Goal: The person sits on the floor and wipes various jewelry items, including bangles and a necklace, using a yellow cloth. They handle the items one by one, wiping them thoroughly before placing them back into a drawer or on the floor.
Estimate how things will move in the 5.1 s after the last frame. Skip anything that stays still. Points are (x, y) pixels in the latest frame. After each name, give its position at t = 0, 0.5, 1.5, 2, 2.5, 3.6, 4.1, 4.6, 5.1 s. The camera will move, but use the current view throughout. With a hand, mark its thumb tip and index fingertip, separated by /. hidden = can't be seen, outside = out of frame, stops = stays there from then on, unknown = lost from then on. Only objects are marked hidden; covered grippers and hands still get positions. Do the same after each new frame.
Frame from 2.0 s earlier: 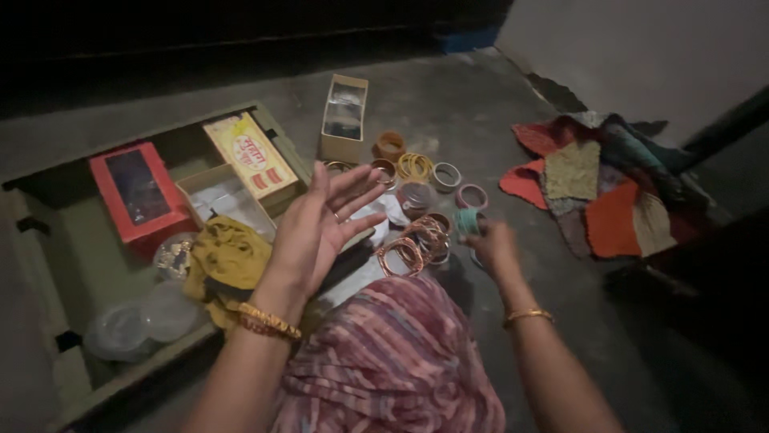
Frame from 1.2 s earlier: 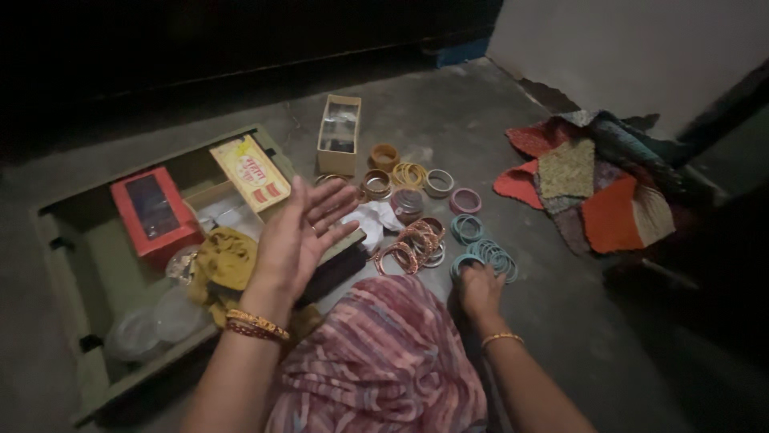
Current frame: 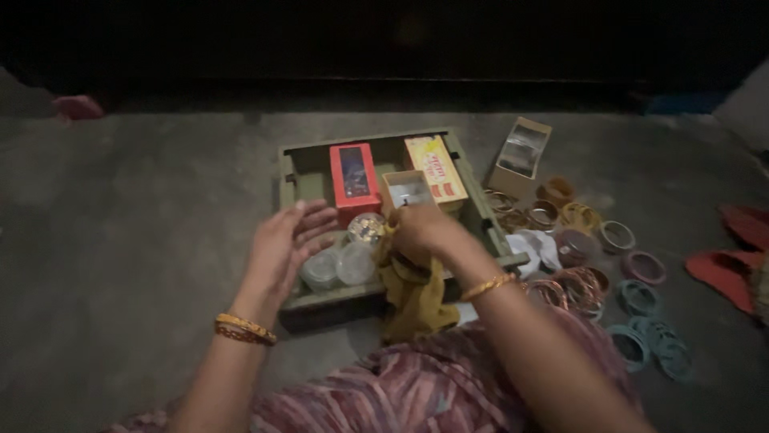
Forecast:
yellow cloth: (416, 286) (407, 282) (383, 242) (383, 242) (383, 242) (383, 242) (430, 271) (343, 229) (306, 207)
clear plastic container with hinged lid: (356, 262) (356, 262) (354, 231) (338, 222) (338, 222) (361, 244) (354, 252) (359, 280) (362, 285)
left hand: (297, 203)/(321, 204) (351, 237)/(350, 228) (320, 208)/(347, 203) (294, 195)/(331, 196) (290, 197)/(336, 200) (334, 221)/(361, 234) (318, 221)/(334, 219) (321, 224)/(341, 211) (311, 207)/(347, 199)
right hand: (394, 239)/(391, 222) (417, 251)/(405, 236) (356, 258)/(354, 186) (359, 246)/(354, 188) (366, 237)/(354, 195) (351, 231)/(339, 217) (444, 234)/(452, 227) (371, 227)/(372, 216) (342, 248)/(329, 229)

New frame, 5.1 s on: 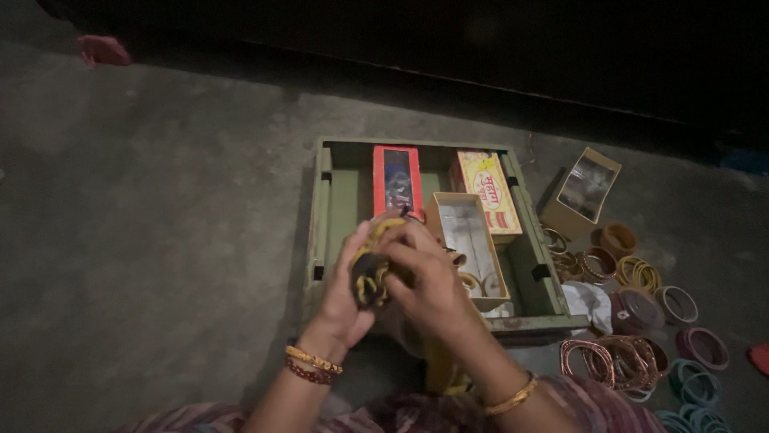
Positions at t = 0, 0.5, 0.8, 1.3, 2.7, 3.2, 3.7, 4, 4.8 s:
yellow cloth: (384, 267) (395, 253) (382, 261) (410, 254) (402, 244) (388, 259) (383, 262) (407, 276) (401, 247)
clear plastic container with hinged lid: (399, 315) (384, 308) (378, 305) (368, 298) hidden (360, 221) (355, 223) hidden hidden
left hand: (360, 226)/(400, 221) (354, 215)/(390, 203) (351, 213)/(384, 204) (341, 207)/(373, 191) (344, 229)/(367, 212) (330, 210)/(366, 194) (331, 208)/(359, 191) (350, 213)/(384, 194) (344, 213)/(368, 186)
right hand: (388, 279)/(377, 254) (405, 286)/(380, 260) (361, 289)/(366, 228) (375, 281)/(364, 247) (374, 287)/(366, 240) (386, 297)/(367, 243) (387, 302)/(373, 234) (381, 259)/(395, 195) (386, 285)/(381, 221)

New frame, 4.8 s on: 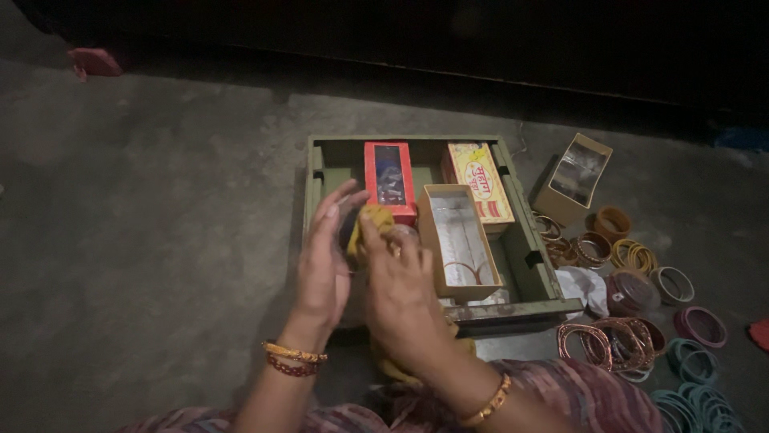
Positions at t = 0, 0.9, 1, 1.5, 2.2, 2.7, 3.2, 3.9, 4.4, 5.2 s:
yellow cloth: (373, 235) (428, 276) (442, 251) (466, 273) (422, 330) (407, 255) (392, 228) (416, 320) (429, 217) (394, 343)
clear plastic container with hinged lid: hidden (406, 294) (407, 276) (364, 245) (360, 216) (357, 196) (375, 192) (355, 201) (382, 269) (356, 241)
left hand: (330, 208)/(354, 181) (374, 220)/(379, 222) (360, 217)/(368, 221) (339, 206)/(353, 193) (396, 234)/(394, 196) (355, 216)/(357, 178) (337, 219)/(373, 192) (349, 230)/(369, 190) (441, 275)/(433, 221) (375, 229)/(376, 191)
right hand: (376, 278)/(368, 214) (435, 210)/(424, 200) (470, 196)/(461, 185) (543, 202)/(552, 168) (411, 231)/(405, 190) (400, 271)/(369, 213) (386, 248)/(382, 201) (379, 274)/(380, 225) (468, 218)/(442, 230) (403, 252)/(392, 227)

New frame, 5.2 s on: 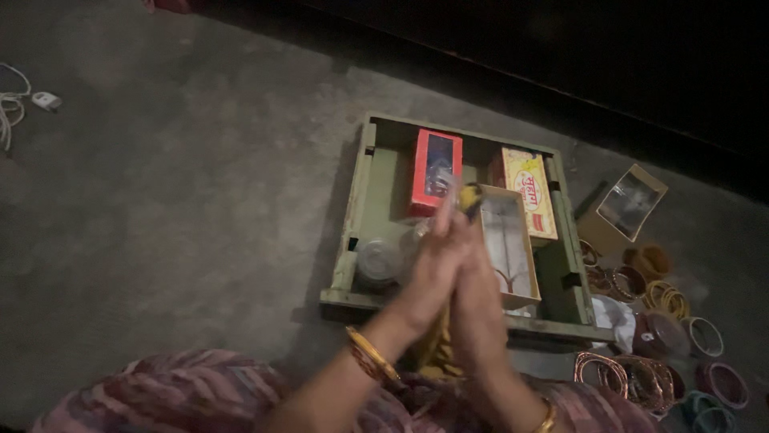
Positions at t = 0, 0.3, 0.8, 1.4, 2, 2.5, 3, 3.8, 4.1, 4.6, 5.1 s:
yellow cloth: (440, 337) (440, 288) (495, 274) (465, 314) (466, 285) (460, 327) (456, 219) (474, 328) (481, 320) (484, 317) (474, 316)
clear plastic container with hinged lid: (427, 229) (421, 210) (447, 212) (459, 200) (424, 186) (478, 231) (394, 189) (480, 235) (466, 251) (445, 234) (426, 254)
left hand: (459, 221)/(451, 182) (429, 195)/(445, 174) (427, 199)/(436, 165) (459, 214)/(461, 196) (435, 210)/(437, 198) (472, 257)/(479, 248) (416, 211)/(435, 206) (468, 289)/(501, 240) (452, 298)/(493, 243) (439, 274)/(471, 230) (439, 234)/(456, 231)
right hand: (469, 249)/(456, 222) (453, 253)/(476, 197) (564, 202)/(551, 183) (522, 197)/(468, 196) (498, 227)/(499, 203) (501, 225)/(482, 222) (436, 251)/(440, 216) (516, 215)/(494, 213) (517, 214)/(501, 218) (496, 224)/(495, 228) (479, 222)/(470, 235)

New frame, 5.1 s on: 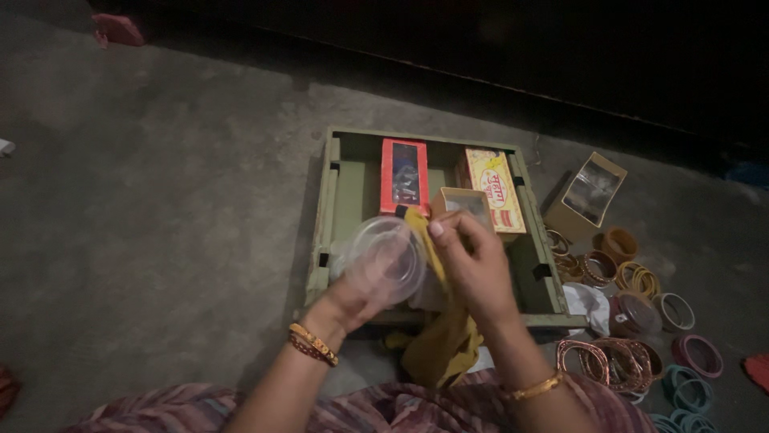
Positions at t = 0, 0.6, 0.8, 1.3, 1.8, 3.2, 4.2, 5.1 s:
clear plastic container with hinged lid: (392, 262) (399, 298) (452, 294) (430, 315) (391, 324) (395, 230) (389, 217) (412, 230)
left hand: (402, 241)/(419, 236) (413, 257)/(427, 263) (443, 265)/(455, 246) (441, 266)/(443, 242) (437, 270)/(440, 236) (416, 254)/(413, 200) (426, 259)/(438, 224) (434, 258)/(423, 250)
right hand: (438, 225)/(433, 239) (431, 234)/(425, 241) (441, 230)/(431, 242) (438, 236)/(428, 233) (445, 214)/(446, 208) (423, 240)/(424, 224) (437, 229)/(439, 209) (471, 215)/(454, 223)

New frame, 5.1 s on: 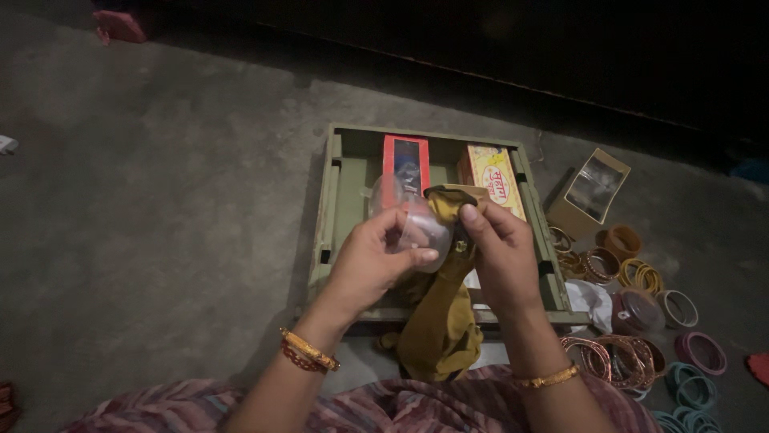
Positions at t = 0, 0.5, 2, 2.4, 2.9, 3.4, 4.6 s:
clear plastic container with hinged lid: (411, 226) (410, 231) (411, 245) (411, 245) (402, 224) (392, 202) (416, 205)
left hand: (433, 254)/(422, 246) (432, 251)/(435, 227) (417, 240)/(430, 237) (417, 241)/(428, 239) (409, 236)/(422, 226) (415, 255)/(427, 228) (415, 253)/(437, 235)
right hand: (470, 211)/(453, 219) (464, 213)/(445, 217) (443, 224)/(432, 220) (441, 226)/(432, 216) (441, 225)/(434, 202) (444, 217)/(435, 200) (439, 239)/(423, 244)

